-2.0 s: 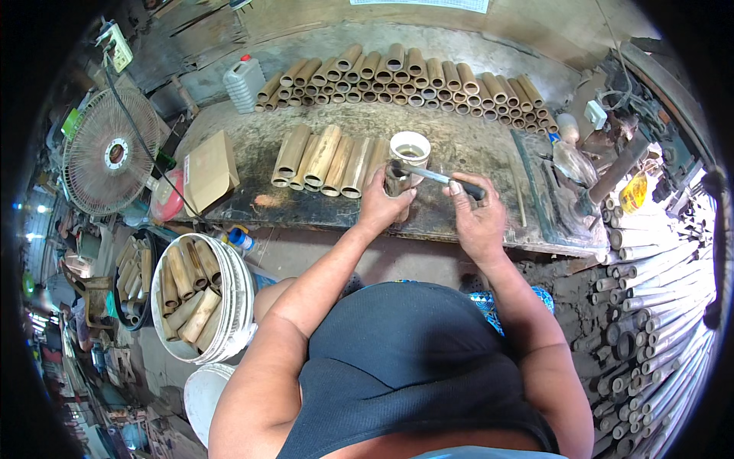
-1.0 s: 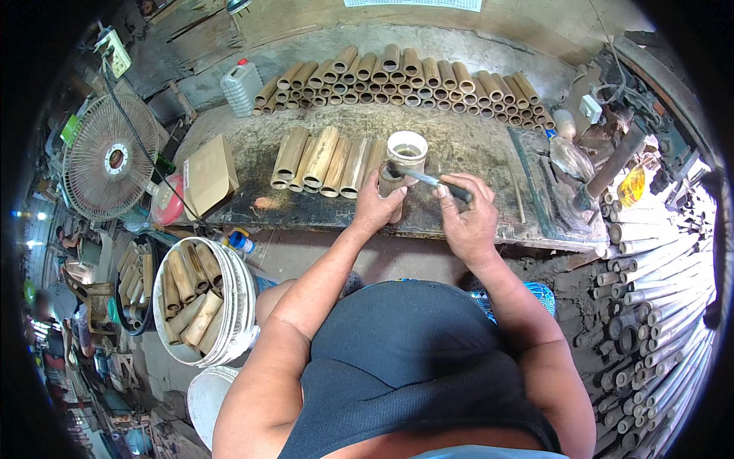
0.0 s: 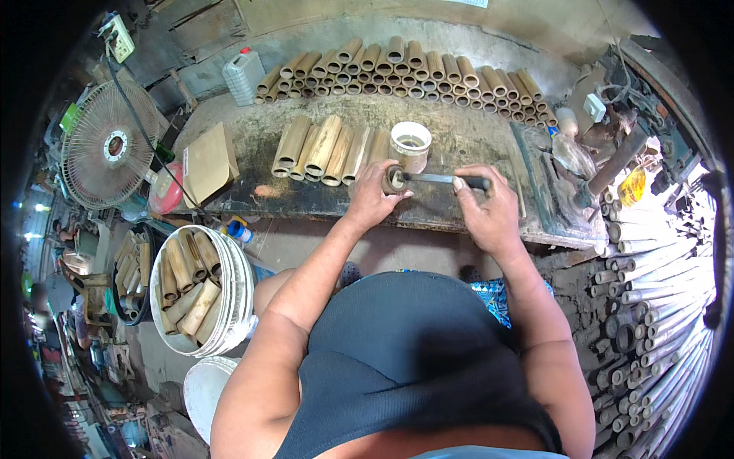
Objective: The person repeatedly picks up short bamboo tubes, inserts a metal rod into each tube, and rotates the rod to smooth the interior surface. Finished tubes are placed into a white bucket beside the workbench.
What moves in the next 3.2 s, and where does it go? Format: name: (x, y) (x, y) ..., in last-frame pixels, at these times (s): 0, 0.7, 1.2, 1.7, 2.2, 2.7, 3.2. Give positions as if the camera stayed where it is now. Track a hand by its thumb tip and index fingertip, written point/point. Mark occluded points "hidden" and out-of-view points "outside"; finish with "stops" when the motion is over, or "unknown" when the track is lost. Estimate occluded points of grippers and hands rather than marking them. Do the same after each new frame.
metal rod tool with dark handle: (443, 179) (439, 207) (439, 211) (423, 225) (418, 222) (402, 221) (370, 221)
short brown bamboo tube: (391, 180) (383, 200) (379, 204) (372, 209) (370, 212) (368, 215) (355, 217)
left hand: (406, 194)/(393, 161) (407, 214)/(403, 185) (405, 221)/(396, 192) (396, 226)/(390, 198) (392, 228)/(380, 198) (392, 229)/(373, 201) (380, 229)/(360, 197)
right hand: (458, 184)/(462, 172) (444, 216)/(446, 202) (444, 219)/(447, 208) (427, 230)/(430, 219) (422, 227)/(425, 216) (403, 225)/(406, 213) (374, 233)/(370, 218)

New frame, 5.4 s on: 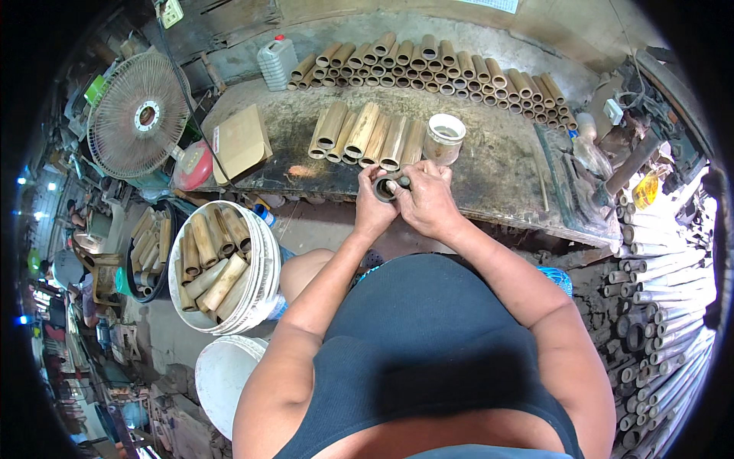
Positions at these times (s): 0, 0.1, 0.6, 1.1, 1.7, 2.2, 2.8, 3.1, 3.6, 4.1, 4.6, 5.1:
metal rod tool with dark handle: (396, 182) (402, 180) (396, 181) (412, 175) (412, 177) (403, 178) (413, 177) (411, 178) (418, 181) (412, 185) (449, 177) (425, 193)
short brown bamboo tube: (385, 187) (387, 187) (380, 183) (393, 183) (391, 182) (391, 182) (394, 182) (396, 186) (397, 194) (392, 188) (403, 194) (399, 191)
left hand: (406, 191)/(380, 169) (404, 193)/(384, 170) (402, 186)/(379, 172) (413, 191)/(392, 171) (409, 189)/(389, 172) (410, 187)/(388, 169) (411, 188)/(388, 169) (414, 192)/(392, 173) (413, 201)/(395, 176) (413, 195)/(387, 173) (410, 201)/(401, 176) (408, 200)/(397, 174)
right hand: (393, 188)/(399, 179) (397, 185)/(403, 175) (392, 186)/(397, 173) (409, 180)/(414, 171) (404, 180)/(412, 172) (401, 182)/(407, 173) (406, 181)/(413, 173) (405, 181)/(412, 175) (413, 191)/(415, 179) (412, 189)/(415, 178) (452, 181)/(455, 172) (428, 198)/(429, 187)

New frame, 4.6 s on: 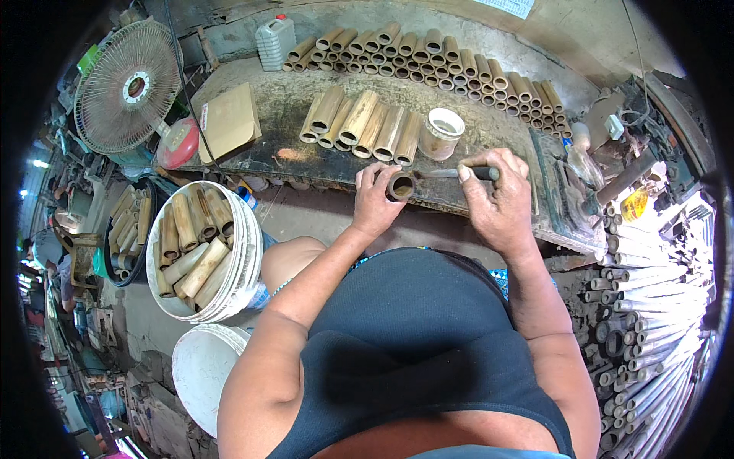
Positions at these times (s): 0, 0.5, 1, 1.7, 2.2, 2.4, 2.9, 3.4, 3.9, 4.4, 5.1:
metal rod tool with dark handle: (454, 173) (426, 187) (493, 132) (496, 158) (483, 155) (477, 162) (486, 160) (474, 125) (472, 124) (488, 132) (485, 144)
short brown bamboo tube: (399, 186) (396, 182) (375, 176) (241, 204) (173, 232) (178, 214) (193, 206) stops
short pale bamboo tube: (358, 117) (358, 117) (358, 117) (358, 117) (358, 117) (358, 117) (358, 117) (359, 117) (377, 128) (438, 146) (434, 157)
left hand: (403, 193)/(397, 167) (401, 192)/(393, 165) (373, 172)/(351, 155) (224, 216)/(226, 217) (186, 228)/(174, 248) (199, 219)/(184, 233) (204, 209)/(177, 215) (362, 142)/(333, 127) (380, 135)/(359, 115) (449, 160)/(435, 133) (449, 167)/(426, 144)
right hand: (457, 177)/(461, 169) (430, 192)/(431, 181) (533, 145)/(525, 137) (528, 171)/(519, 170) (516, 165)/(505, 162) (512, 166)/(501, 162) (519, 171)/(510, 167) (482, 125)/(486, 122) (483, 125)/(486, 122) (502, 138)/(501, 134) (504, 149)/(502, 145)

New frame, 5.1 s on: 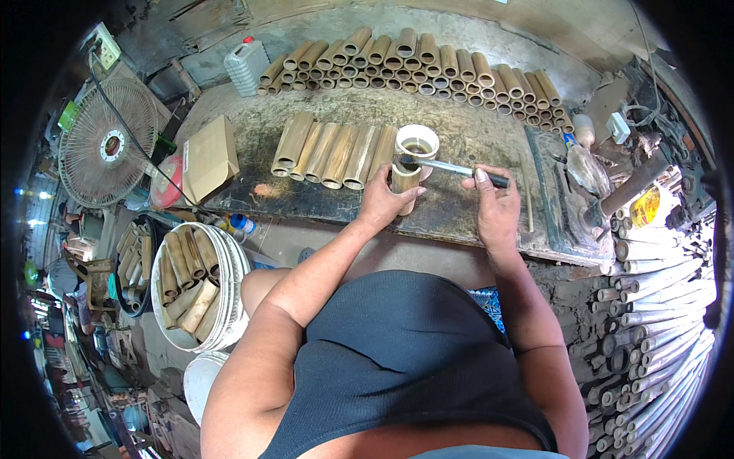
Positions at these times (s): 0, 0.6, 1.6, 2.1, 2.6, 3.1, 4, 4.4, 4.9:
metal rod tool with dark handle: (455, 169) (458, 173) (452, 179) (446, 183) (444, 183) (442, 184) (446, 206) (446, 217) (447, 226)
short pale bamboo tube: (405, 184) (402, 183) (397, 182) (398, 184) (398, 184) (397, 184) (378, 203) (376, 207) (376, 210)
left hand: (424, 192)/(399, 167) (418, 195)/(393, 167) (414, 192)/(390, 165) (416, 195)/(390, 167) (413, 194)/(389, 165) (415, 194)/(394, 172) (395, 216)/(398, 183) (396, 221)/(399, 189) (395, 225)/(397, 192)
right hand: (478, 173)/(477, 166) (478, 179)/(478, 170) (463, 191)/(468, 180) (451, 196)/(458, 185) (449, 197)/(456, 185) (446, 198)/(455, 186) (456, 214)/(459, 203) (454, 221)/(457, 211) (453, 236)/(457, 225)

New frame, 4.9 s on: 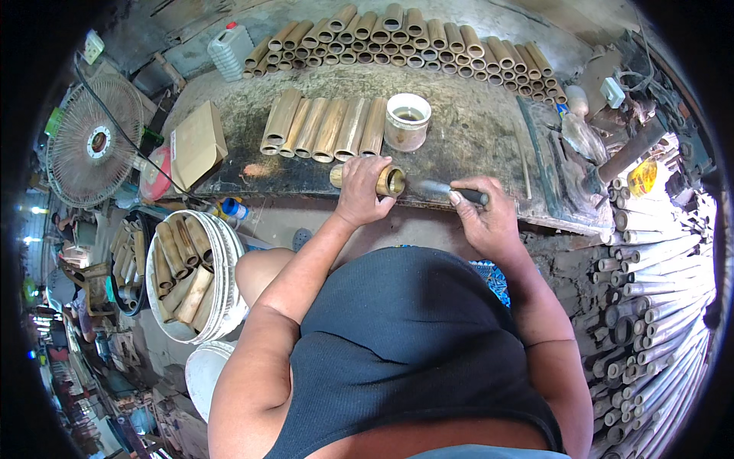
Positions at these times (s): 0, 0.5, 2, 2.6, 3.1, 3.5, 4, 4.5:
metal rod tool with dark handle: (445, 189) (436, 203) (431, 212) (431, 214) (429, 206) (423, 198) (405, 191) (394, 192)
short pale bamboo tube: (369, 179) (373, 178) (377, 183) (382, 183) (382, 186) (382, 188) (379, 190) (376, 188)
left hand: (390, 195)/(390, 160) (394, 196)/(388, 168) (398, 201)/(390, 172) (397, 202)/(395, 173) (406, 208)/(392, 174) (406, 206)/(386, 169) (403, 203)/(381, 170) (399, 200)/(379, 168)
right hand: (451, 199)/(455, 188) (439, 210)/(444, 198) (437, 217)/(442, 207) (433, 219)/(442, 213) (433, 210)/(439, 202) (433, 201)/(436, 192) (404, 203)/(408, 188) (388, 199)/(395, 182)

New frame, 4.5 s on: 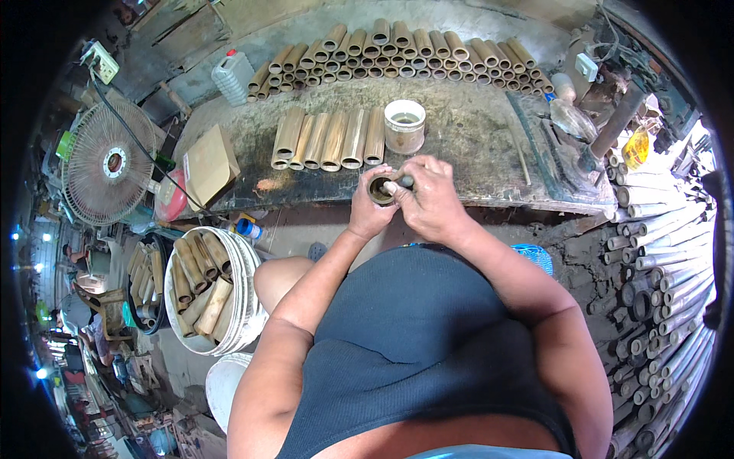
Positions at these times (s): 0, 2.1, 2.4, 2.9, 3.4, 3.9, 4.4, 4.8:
left hand: (405, 198)/(383, 169) (405, 193)/(381, 165) (404, 193)/(385, 163) (403, 194)/(378, 166) (405, 194)/(384, 166) (400, 188)/(374, 164) stops

